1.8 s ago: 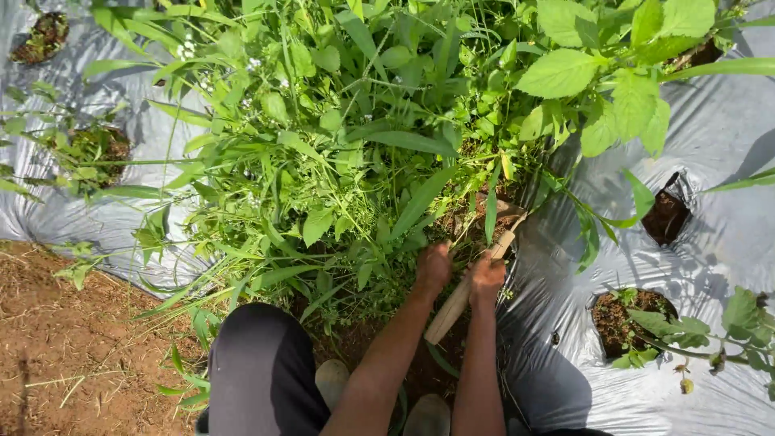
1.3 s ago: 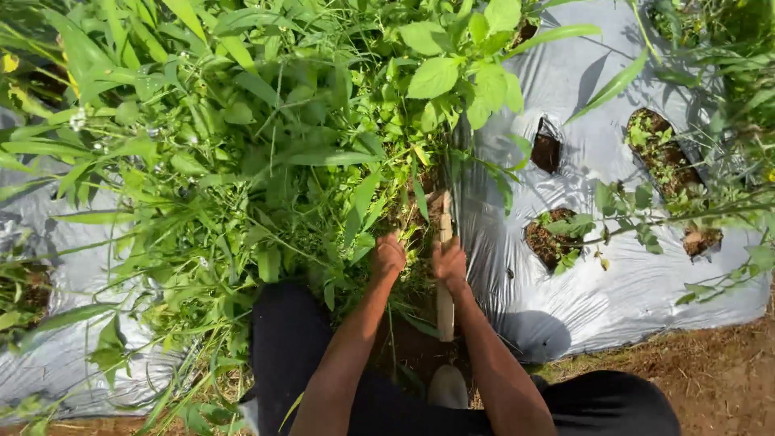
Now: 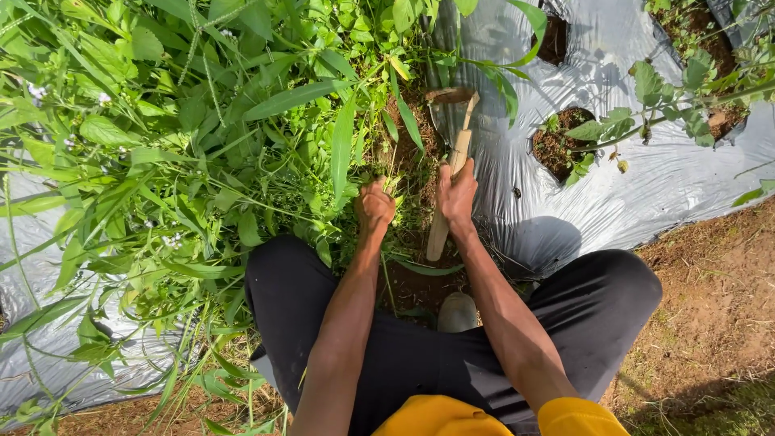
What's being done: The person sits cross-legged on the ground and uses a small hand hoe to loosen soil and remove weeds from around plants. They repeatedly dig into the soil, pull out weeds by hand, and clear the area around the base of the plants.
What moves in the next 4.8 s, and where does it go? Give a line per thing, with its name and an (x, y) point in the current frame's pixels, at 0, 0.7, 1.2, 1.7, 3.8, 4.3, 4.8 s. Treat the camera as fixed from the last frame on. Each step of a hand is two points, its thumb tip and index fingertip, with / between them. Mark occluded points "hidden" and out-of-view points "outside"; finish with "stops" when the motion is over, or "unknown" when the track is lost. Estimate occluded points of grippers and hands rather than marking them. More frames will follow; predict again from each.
small hand hoe with wooden handle: (458, 160) (451, 197) (464, 184) (417, 201) (431, 175) (430, 173) (433, 163)
bunch of green weeds: (387, 182) (409, 181) (402, 199) (385, 195) (393, 172) (385, 178) (370, 175)
left hand: (385, 191)/(382, 190) (408, 166)/(403, 145) (406, 169)/(400, 162) (393, 160)/(375, 155) (369, 163)/(373, 164) (386, 180)/(377, 171) (375, 214)/(396, 183)
right hand: (443, 167)/(450, 167) (430, 204)/(446, 204) (452, 183)/(451, 187) (411, 194)/(408, 208) (424, 162)/(420, 175) (427, 170)/(428, 186) (441, 177)/(428, 164)

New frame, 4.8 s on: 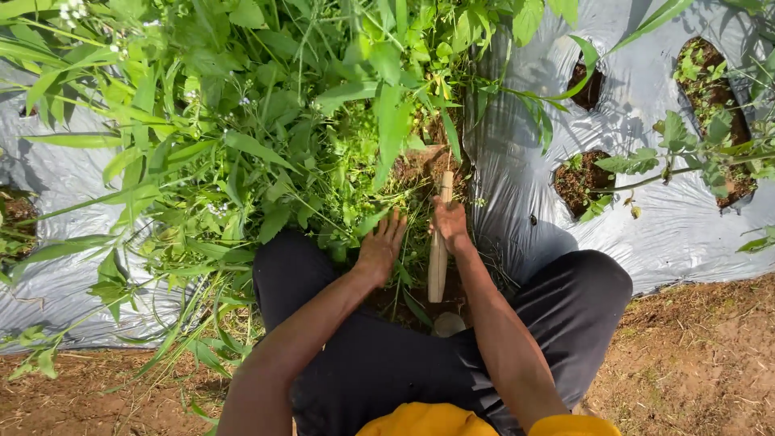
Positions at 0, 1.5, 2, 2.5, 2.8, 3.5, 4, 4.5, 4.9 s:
small hand hoe with wooden handle: (444, 206) (464, 239) (463, 259) (423, 211) (420, 236) (453, 196) (438, 219) (435, 241) (438, 233)
bunch of green weeds: (381, 206) (409, 231) (406, 208) (381, 197) (384, 205) (385, 204) (387, 210) (390, 221) (389, 220)
left hand: (379, 245)/(406, 219) (391, 223)/(394, 217) (376, 210)/(377, 188) (360, 234)/(377, 191) (356, 221)/(379, 182) (357, 220)/(366, 187) (365, 221)/(366, 198) (371, 214)/(369, 227) (372, 224)/(376, 229)
right hand: (450, 221)/(439, 206) (454, 225)/(451, 241) (454, 247)/(450, 263) (419, 195)/(417, 215) (410, 220)/(414, 237) (445, 193)/(436, 200) (430, 203)/(424, 229) (424, 218)/(424, 235) (425, 219)/(430, 231)

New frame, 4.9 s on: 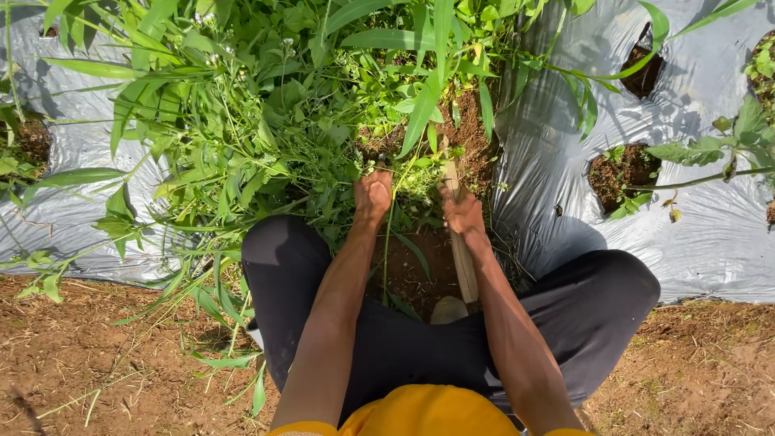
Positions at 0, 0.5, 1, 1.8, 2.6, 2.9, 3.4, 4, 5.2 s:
small hand hoe with wooden handle: (454, 200) (455, 172) (446, 179) (450, 167) (508, 132) (452, 132) (450, 150) (447, 184) (457, 200)
bunch of green weeds: (406, 182) (405, 188) (407, 191) (406, 179) (323, 157) (265, 179) (220, 162) (248, 167) (252, 163)
left hand: (388, 184)/(391, 190) (391, 188)/(395, 188) (392, 196)/(390, 204) (385, 168)/(387, 176) (303, 200)/(302, 201) (267, 227)/(266, 231) (221, 213)/(202, 214) (258, 214)/(228, 203) (428, 194)/(420, 192)
right hand: (443, 184)/(446, 197) (439, 172)/(449, 177) (437, 182)/(450, 183) (441, 171)/(451, 175) (502, 116)/(489, 131) (449, 112)/(439, 124) (450, 134)/(438, 142) (448, 167)/(440, 182) (454, 186)/(448, 199)

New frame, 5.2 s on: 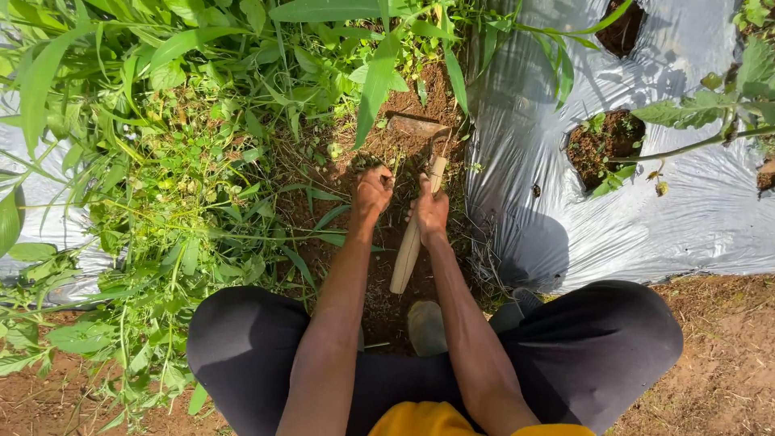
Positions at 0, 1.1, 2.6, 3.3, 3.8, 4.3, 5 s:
small hand hoe with wooden handle: (430, 188) (428, 218) (422, 188) (450, 225) (422, 245) (395, 256) (410, 208)
left hand: (400, 182)/(392, 180) (380, 157)/(379, 137) (360, 181)/(361, 176) (403, 226)/(403, 215) (400, 192)/(399, 201) (355, 224)/(370, 203) (334, 254)/(356, 238)
right hand: (426, 173)/(421, 186) (427, 208)/(418, 217) (423, 177)/(416, 187) (441, 219)/(437, 225) (420, 237)/(412, 240) (403, 243)/(389, 250) (412, 201)/(404, 205)

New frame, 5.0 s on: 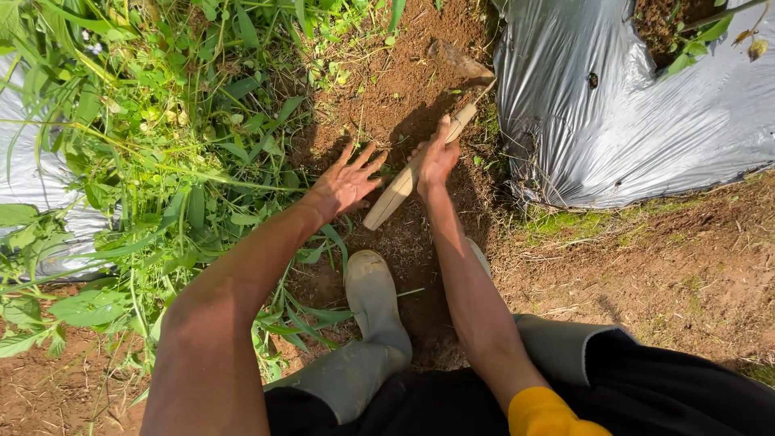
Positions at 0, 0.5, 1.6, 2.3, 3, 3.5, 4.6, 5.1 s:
small hand hoe with wooden handle: (442, 136) (416, 159) (399, 138) (402, 100) (339, 168) (404, 139) (423, 157) (385, 166)
left hand: (361, 200)/(383, 180) (286, 116)/(289, 115) (337, 94)/(350, 60) (282, 135)/(278, 108) (314, 130)/(313, 112) (269, 114)/(283, 88) (301, 135)/(303, 128) (261, 116)/(257, 107)
right hand: (445, 125)/(434, 134) (416, 149)/(405, 159) (398, 129)/(389, 144) (392, 88)/(384, 100) (333, 151)/(325, 170) (398, 128)/(390, 140) (425, 140)/(415, 154) (385, 148)/(375, 159)

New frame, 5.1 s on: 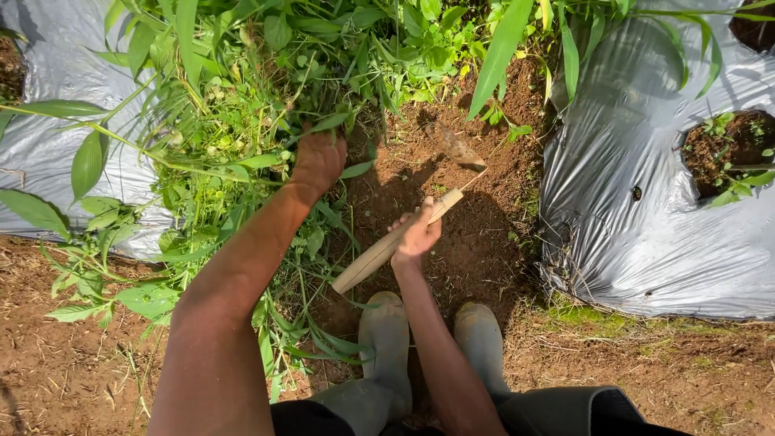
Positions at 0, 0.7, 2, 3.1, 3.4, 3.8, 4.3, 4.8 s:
small hand hoe with wooden handle: (426, 216) (422, 215) (409, 149) (352, 185) (416, 144) (408, 146) (407, 147) (381, 177)
left hand: (327, 147)/(327, 139) (344, 155)/(352, 140) (351, 151)/(361, 125) (309, 27)/(305, 15) (331, 119)/(334, 104) (343, 147)/(343, 137) (354, 161)/(351, 156) (360, 172)/(355, 170)
right hand: (430, 200)/(418, 208) (423, 195)/(414, 204) (401, 135)/(394, 144) (351, 159)/(345, 172) (405, 131)/(398, 142) (396, 133)/(388, 146) (399, 129)/(393, 141) (379, 161)/(373, 174)

